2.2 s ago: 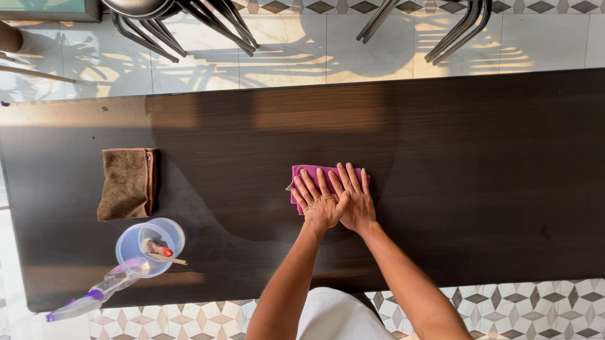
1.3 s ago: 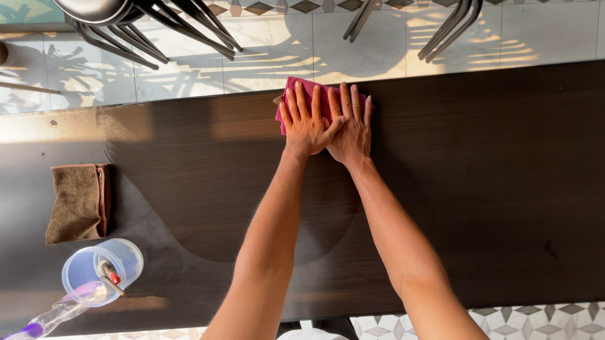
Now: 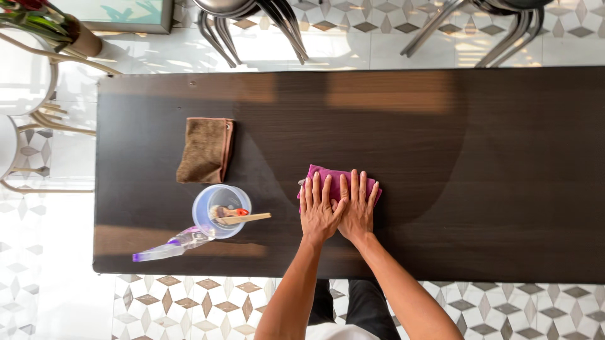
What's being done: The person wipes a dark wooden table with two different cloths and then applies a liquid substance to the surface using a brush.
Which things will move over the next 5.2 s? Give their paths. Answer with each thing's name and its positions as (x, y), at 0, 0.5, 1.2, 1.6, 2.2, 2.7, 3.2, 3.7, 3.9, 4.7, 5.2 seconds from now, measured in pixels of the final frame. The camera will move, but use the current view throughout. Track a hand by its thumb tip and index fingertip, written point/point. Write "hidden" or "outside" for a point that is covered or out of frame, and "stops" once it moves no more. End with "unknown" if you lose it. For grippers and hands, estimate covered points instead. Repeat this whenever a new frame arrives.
pink cloth: (338, 189) (300, 155) (263, 98) (267, 94) (315, 144) (354, 181) (353, 122) (361, 82) (363, 86) (381, 182) (384, 156)
left hand: (345, 199)/(328, 175) (309, 153)/(280, 146) (276, 97)/(243, 94) (278, 97)/(249, 85) (330, 149)/(297, 135) (370, 188)/(339, 169) (371, 126)/(339, 110) (375, 94)/(352, 70) (373, 99)/(354, 75) (401, 192)/(371, 170) (408, 158)/(370, 146)
right hand: (332, 200)/(345, 175) (298, 160)/(297, 135) (265, 103)/(258, 78) (263, 100)/(265, 75) (312, 153)/(317, 127) (353, 190)/(356, 165) (352, 129)/(357, 103) (355, 89)/(370, 68) (355, 95)/(370, 75) (383, 192)/(389, 170) (390, 162)/(388, 140)

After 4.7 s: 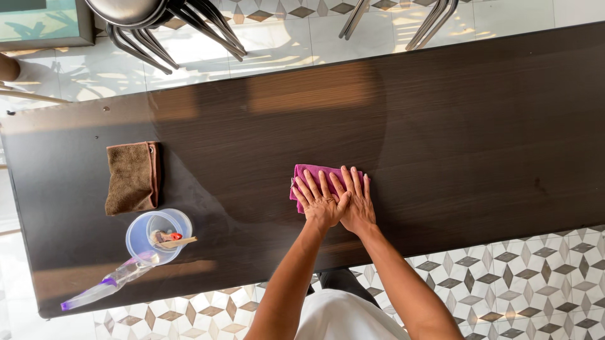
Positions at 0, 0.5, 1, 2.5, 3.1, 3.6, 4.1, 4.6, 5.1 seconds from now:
pink cloth: (328, 187) (328, 159) (325, 113) (307, 178) (256, 145) (247, 106) (245, 111) (235, 175) (297, 212)
left hand: (349, 194)/(319, 174) (352, 158)/(315, 148) (353, 109)/(312, 106) (320, 195)/(302, 169) (264, 152)/(247, 135) (255, 111)/(238, 97) (254, 116)/(233, 101) (245, 183)/(224, 166) (314, 216)/(286, 197)
right hand: (331, 197)/(333, 174) (334, 165)/(329, 142) (334, 116)/(326, 97) (304, 188)/(308, 163) (250, 158)/(255, 129) (238, 114)/(242, 88) (242, 122)/(242, 96) (232, 188)/(233, 161) (297, 220)/(297, 198)

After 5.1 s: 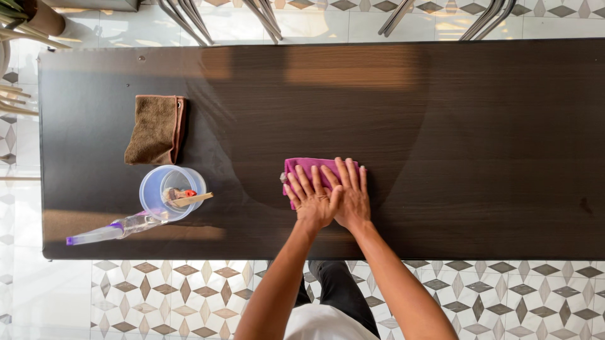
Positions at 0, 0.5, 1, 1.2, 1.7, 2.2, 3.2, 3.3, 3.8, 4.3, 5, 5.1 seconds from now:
pink cloth: (322, 180) (360, 138) (376, 83) (383, 66) (385, 80) (311, 165) (232, 105) (227, 97) (235, 70) (252, 111) (295, 186) (298, 180)
left hand: (339, 187)/(312, 166) (378, 149)/(351, 127) (395, 92)/(368, 74) (402, 77)/(375, 57) (401, 100)/(384, 72) (322, 182)/(307, 157) (248, 102)/(217, 104) (244, 94)/(213, 94) (250, 77)/(226, 63) (268, 112)/(239, 99) (315, 194)/(287, 171) (316, 192)/(288, 167)
right hand: (322, 187)/(324, 164) (361, 142)/(366, 121) (375, 88)/(384, 66) (380, 72)/(392, 48) (382, 92)/(399, 69) (306, 178)/(317, 151) (230, 111)/(220, 92) (224, 101)/(215, 81) (228, 80)/(231, 57) (247, 121)/(248, 94) (292, 200)/(293, 174) (294, 194)/(293, 170)

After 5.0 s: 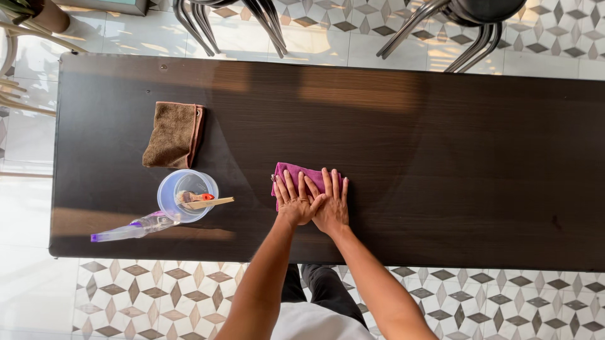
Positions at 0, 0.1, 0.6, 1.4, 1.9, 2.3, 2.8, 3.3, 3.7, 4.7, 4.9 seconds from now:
pink cloth: (307, 187) (310, 182) (319, 129) (331, 97) (334, 188) (357, 179) (373, 133) (381, 93) (392, 85) (317, 191) (310, 171)
left hand: (325, 197)/(300, 174) (326, 194)/(300, 171) (335, 141)/(310, 119) (343, 115)/(324, 90) (352, 201)/(329, 174) (379, 191)/(352, 167) (393, 145)/(365, 124) (402, 102)/(374, 84) (413, 95)/(388, 72) (323, 205)/(311, 184) (315, 184)/(306, 164)
right hand: (305, 200)/(308, 176) (307, 194)/(308, 172) (317, 134)/(320, 115) (326, 105)/(332, 85) (335, 193)/(337, 174) (361, 183)/(363, 166) (376, 136)/(378, 120) (384, 96)/(385, 79) (395, 89)/(398, 70) (310, 208)/(318, 182) (302, 191)/(314, 163)

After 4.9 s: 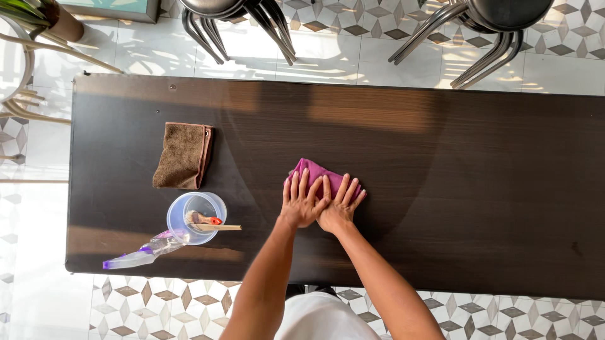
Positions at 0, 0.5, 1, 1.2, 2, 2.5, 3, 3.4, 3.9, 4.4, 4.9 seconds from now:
pink cloth: (323, 185) (322, 131) (316, 106) (308, 110) (293, 192) (274, 159) (261, 110) (265, 89) (295, 145) (375, 100) (347, 183)
left hand: (328, 199)/(319, 177) (325, 146)/(326, 129) (317, 124)/(313, 104) (315, 129)/(304, 110) (300, 195)/(281, 182) (294, 159)/(264, 162) (287, 115)/(254, 119) (289, 110)/(259, 93) (315, 162)/(288, 143) (397, 128)/(365, 96) (358, 207)/(342, 179)
right hand: (315, 205)/(328, 177) (303, 146)/(334, 129) (312, 129)/(323, 105) (310, 130)/(311, 105) (296, 206)/(287, 181) (288, 175)/(270, 157) (272, 129)/(257, 108) (264, 109)/(267, 83) (296, 163)/(295, 138) (370, 125)/(377, 101) (337, 212)/(349, 183)

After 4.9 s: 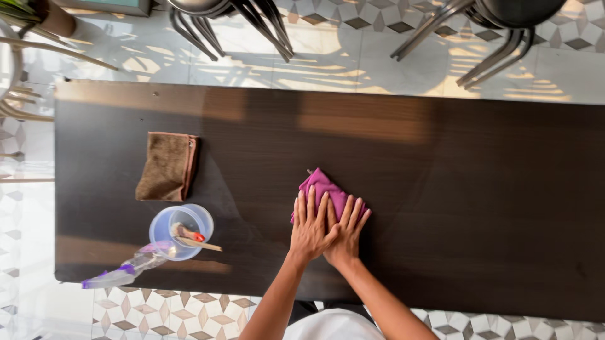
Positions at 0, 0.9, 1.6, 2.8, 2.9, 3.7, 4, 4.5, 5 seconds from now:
pink cloth: (327, 201) (348, 128) (339, 233) (106, 193) (131, 186) (136, 189) stops
brush with orange-tipped handle: (189, 233) (189, 233) (189, 233) (189, 233) (201, 233) (203, 227) (206, 241) (257, 241) (267, 230)
long plain wooden brush: (199, 244) (199, 244) (199, 244) (199, 244) (205, 241) (188, 200) stops
left hand: (340, 224)/(324, 194) (373, 146)/(346, 113) (347, 261)/(337, 233) (81, 200)/(96, 189) (103, 195)/(114, 187) (207, 263)/(215, 260) (212, 235)/(229, 235) (221, 232)/(235, 233) (218, 234)/(231, 236)
right hand: (319, 227)/(331, 198) (348, 151)/(359, 119) (350, 257)/(347, 238) (219, 247)/(209, 232) (212, 247)/(206, 231) (196, 238)/(202, 231) (196, 246)/(209, 243) (269, 248)/(270, 251) (265, 243)/(267, 232)

